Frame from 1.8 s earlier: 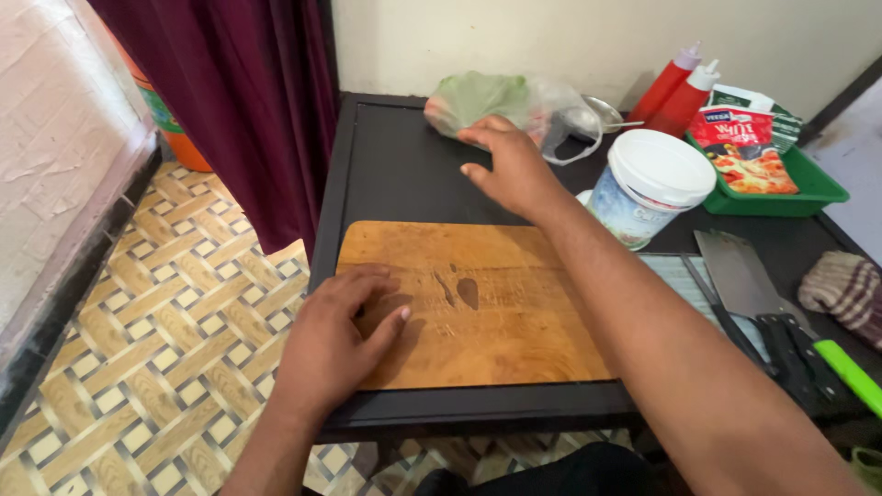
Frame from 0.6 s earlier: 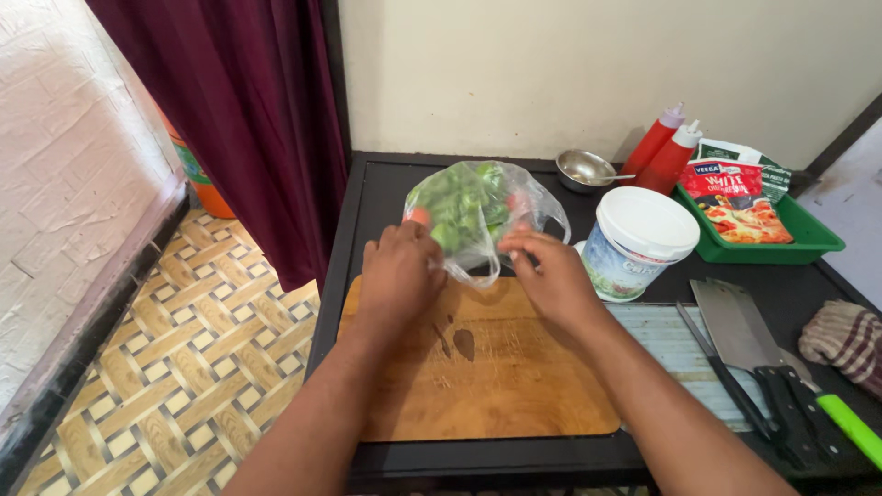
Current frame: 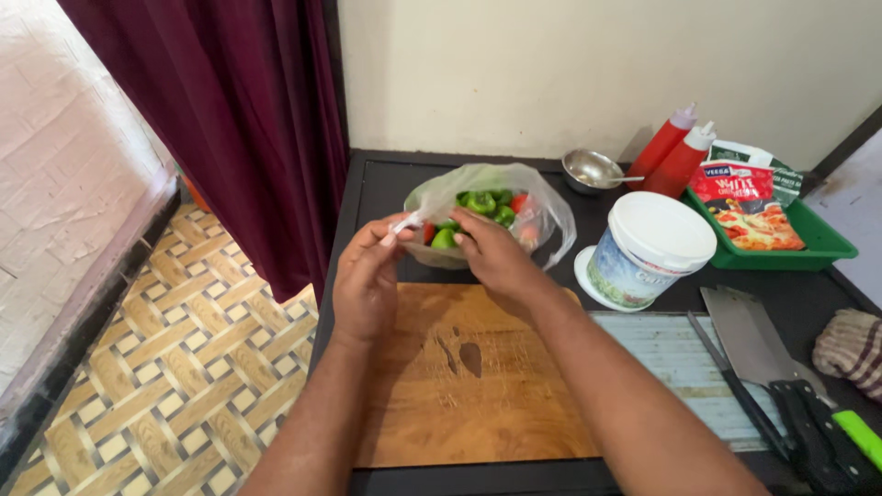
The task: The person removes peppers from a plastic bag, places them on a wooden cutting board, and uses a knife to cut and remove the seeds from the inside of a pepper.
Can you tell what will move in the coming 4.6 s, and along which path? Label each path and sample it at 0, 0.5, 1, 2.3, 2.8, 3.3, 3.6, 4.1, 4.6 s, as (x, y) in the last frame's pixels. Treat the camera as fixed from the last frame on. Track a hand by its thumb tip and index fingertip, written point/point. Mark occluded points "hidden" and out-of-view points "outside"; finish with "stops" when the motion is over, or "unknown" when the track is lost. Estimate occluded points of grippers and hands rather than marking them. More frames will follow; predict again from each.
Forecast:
left hand: (385, 237)/(406, 234) (396, 244)/(381, 192) (413, 256)/(396, 198) (440, 263)/(427, 199) (457, 281)/(431, 201) (445, 267)/(412, 195) (439, 269)/(401, 196) (415, 257)/(393, 194) (421, 259)/(406, 195)
right hand: (461, 239)/(452, 213) (481, 229)/(497, 191) (457, 236)/(447, 201) (515, 275)/(516, 236) (476, 199)/(497, 194) (445, 203)/(453, 196) (444, 208)/(465, 191) (470, 324)/(449, 287) (504, 203)/(493, 183)

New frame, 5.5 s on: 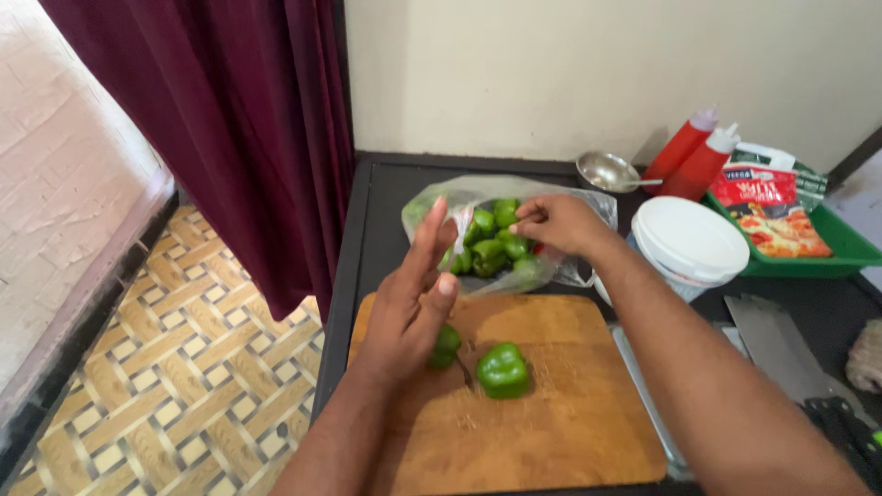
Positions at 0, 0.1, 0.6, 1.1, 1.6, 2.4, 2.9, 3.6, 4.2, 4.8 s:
clear plastic bag of vegetables: (503, 231) (503, 232) (493, 241) (496, 252) (494, 244) (500, 208) (513, 223) stops
green bell pepper: (502, 371) (502, 371) (502, 371) (492, 354) (467, 330) (445, 312) (432, 266) (466, 309) (525, 388) (523, 402)
small green bell pepper: hidden (514, 235) (531, 280) (471, 311) (461, 299) (446, 282) (452, 256) (460, 261) stops
small black-handled knife: (763, 390) (763, 390) (763, 390) (763, 390) (763, 390) (763, 390) (763, 390) (744, 384) (627, 351) (663, 371)
left hand: (452, 274)/(437, 206) (451, 275)/(435, 206) (438, 268)/(403, 198) (468, 268)/(452, 217) (486, 297)/(424, 245) (479, 334)/(435, 260) (457, 295)/(442, 234) (475, 344)/(467, 274) (543, 425)/(530, 356) (540, 422)/(533, 374)
right hand: (517, 231)/(523, 217) (512, 247)/(520, 222) (544, 304)/(533, 266) (472, 380)/(476, 286) (475, 321)/(460, 259) (490, 241)/(490, 202) (557, 449)/(565, 376) (772, 429)/(777, 396) (646, 384)/(648, 362) (635, 400)/(634, 383)

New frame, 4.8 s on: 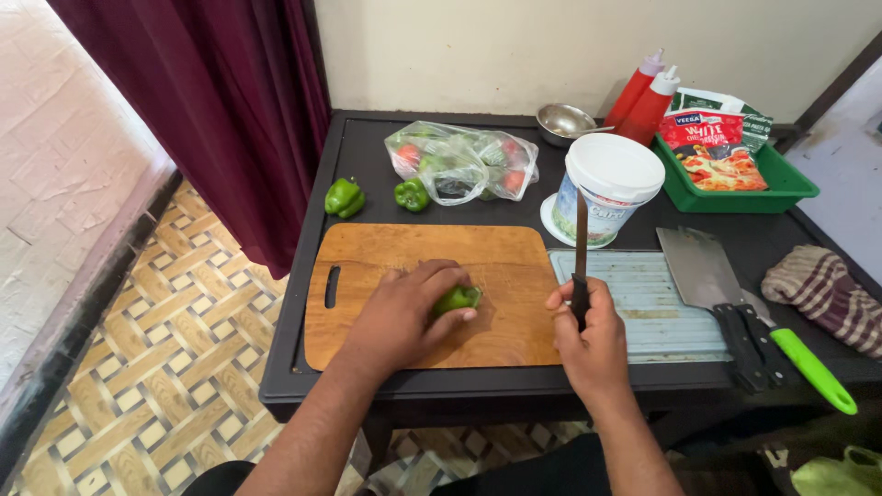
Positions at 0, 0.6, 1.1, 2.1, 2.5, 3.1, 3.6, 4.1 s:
green bell pepper: (455, 299) (466, 299) (475, 310) (480, 312) (480, 314) (479, 315) (483, 294) (483, 297)
small black-handled knife: (580, 276) (544, 296) (508, 301) (503, 307) (505, 309) (566, 308) (525, 336) (525, 336)
left hand: (470, 316)/(465, 278) (464, 321)/(474, 276) (466, 331)/(484, 288) (470, 316)/(483, 289) (471, 318)/(484, 288) (478, 337)/(482, 297) (488, 312)/(484, 276) (489, 315)/(485, 277)
right hand: (562, 307)/(563, 293) (517, 317)/(529, 293) (502, 328)/(508, 318) (511, 329)/(511, 314) (511, 329)/(508, 314) (562, 340)/(558, 319) (526, 366)/(537, 323) (532, 366)/(534, 323)

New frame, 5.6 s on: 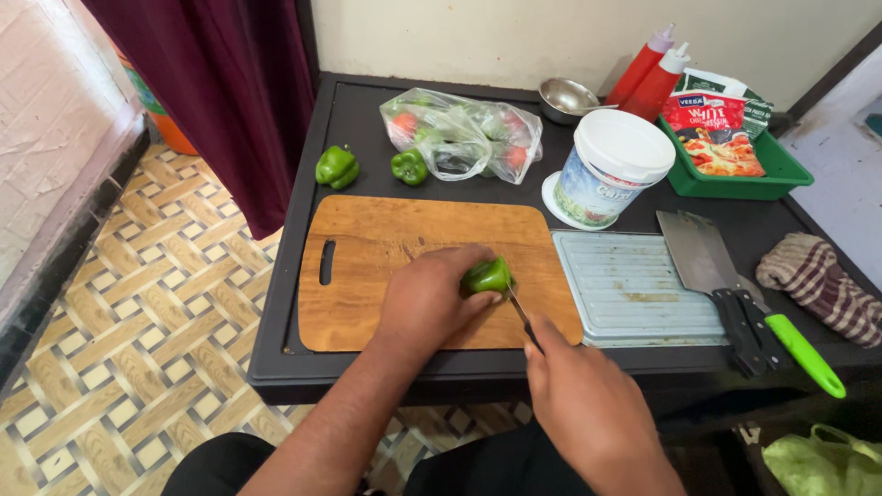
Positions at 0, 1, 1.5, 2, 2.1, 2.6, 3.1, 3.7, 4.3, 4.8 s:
green bell pepper: (487, 277) (485, 277) (464, 260) (466, 257) (467, 262) (473, 282) (469, 264) (463, 272) (438, 240) (410, 249)
small black-handled knife: (525, 322) (517, 322) (571, 348) (543, 287) (547, 288) (542, 251) (569, 249) (778, 253) outside (488, 258)
green pepper top slice: hidden hidden (498, 263) (498, 263) (498, 263) (505, 281) (498, 277) stops
small green pepper stem: hidden (526, 295) (526, 295) (524, 295) (525, 297) (509, 255) (529, 249) outside hidden hidden
left hand: (496, 298)/(487, 260) (492, 300)/(490, 255) (456, 280)/(468, 233) (457, 279)/(460, 233) (466, 286)/(459, 242) (481, 306)/(478, 258) (470, 288)/(471, 237) (466, 299)/(464, 247) (445, 267)/(434, 211) (440, 262)/(416, 223)
right hand: (528, 352)/(533, 315) (521, 347)/(525, 308) (579, 387)/(582, 339) (521, 306)/(535, 288) (523, 307)/(535, 293) (512, 258)/(516, 254) (524, 260)/(527, 256) outside outside (489, 277)/(483, 256)

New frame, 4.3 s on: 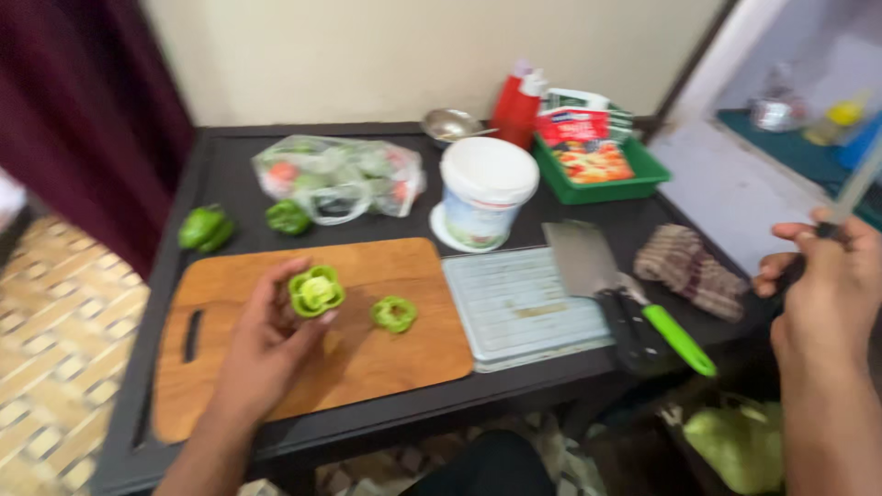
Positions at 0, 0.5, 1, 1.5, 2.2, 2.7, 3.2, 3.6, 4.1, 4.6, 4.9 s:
green bell pepper: (316, 291) (288, 305) (290, 304) (287, 300) (298, 308) (309, 316) (326, 306) (327, 323) (323, 324) (323, 310) (326, 320)
small black-handled knife: (831, 225) (349, 307) (350, 313) (350, 319) (382, 350) (353, 370) (365, 354) (363, 365) (363, 369) (368, 368) (374, 364)
left hand: (327, 318)/(309, 262) (321, 312)/(291, 278) (321, 315)/(294, 279) (316, 319)/(284, 271) (346, 319)/(301, 282) (337, 325)/(306, 292) (333, 334)/(308, 286) (340, 334)/(317, 290) (338, 330)/(320, 295) (337, 335)/(307, 286) (345, 332)/(310, 299)
right hand: (802, 232)/(820, 213) (371, 320)/(370, 298) (370, 331)/(371, 303) (369, 334)/(375, 305) (413, 373)/(419, 338) (386, 380)/(389, 341) (398, 360)/(391, 326) (391, 367)/(389, 338) (397, 371)/(387, 348) (401, 372)/(393, 346) (405, 367)/(393, 343)

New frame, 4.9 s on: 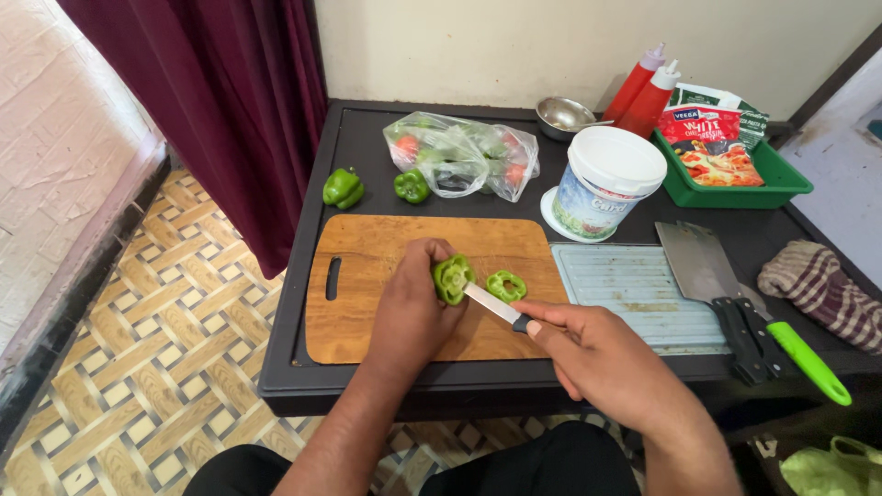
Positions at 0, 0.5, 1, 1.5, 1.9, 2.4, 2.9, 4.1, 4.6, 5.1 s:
green bell pepper: (453, 277) (449, 273) (435, 268) (437, 261) (422, 257) (425, 257) (457, 291) (737, 215) outside outside
small black-handled knife: (518, 320) (511, 325) (554, 299) (548, 283) stops
pale pepper seed core: hidden (459, 280) (484, 306) (484, 306) (486, 309) (494, 280) outside hidden hidden hidden
left hand: (467, 292)/(443, 255) (459, 287)/(443, 246) (465, 283)/(437, 246) (452, 279)/(427, 240) (442, 270)/(414, 233) (445, 275)/(423, 236) (464, 319)/(465, 268) (484, 304)/(466, 266) (422, 316)/(411, 301) (413, 323)/(400, 311)
right hand: (530, 332)/(511, 309) (525, 334)/(505, 315) (567, 315)/(558, 293) (547, 292)/(558, 271) (495, 322)/(464, 292) (500, 293)/(486, 268) outside (746, 231)/(754, 195) outside outside

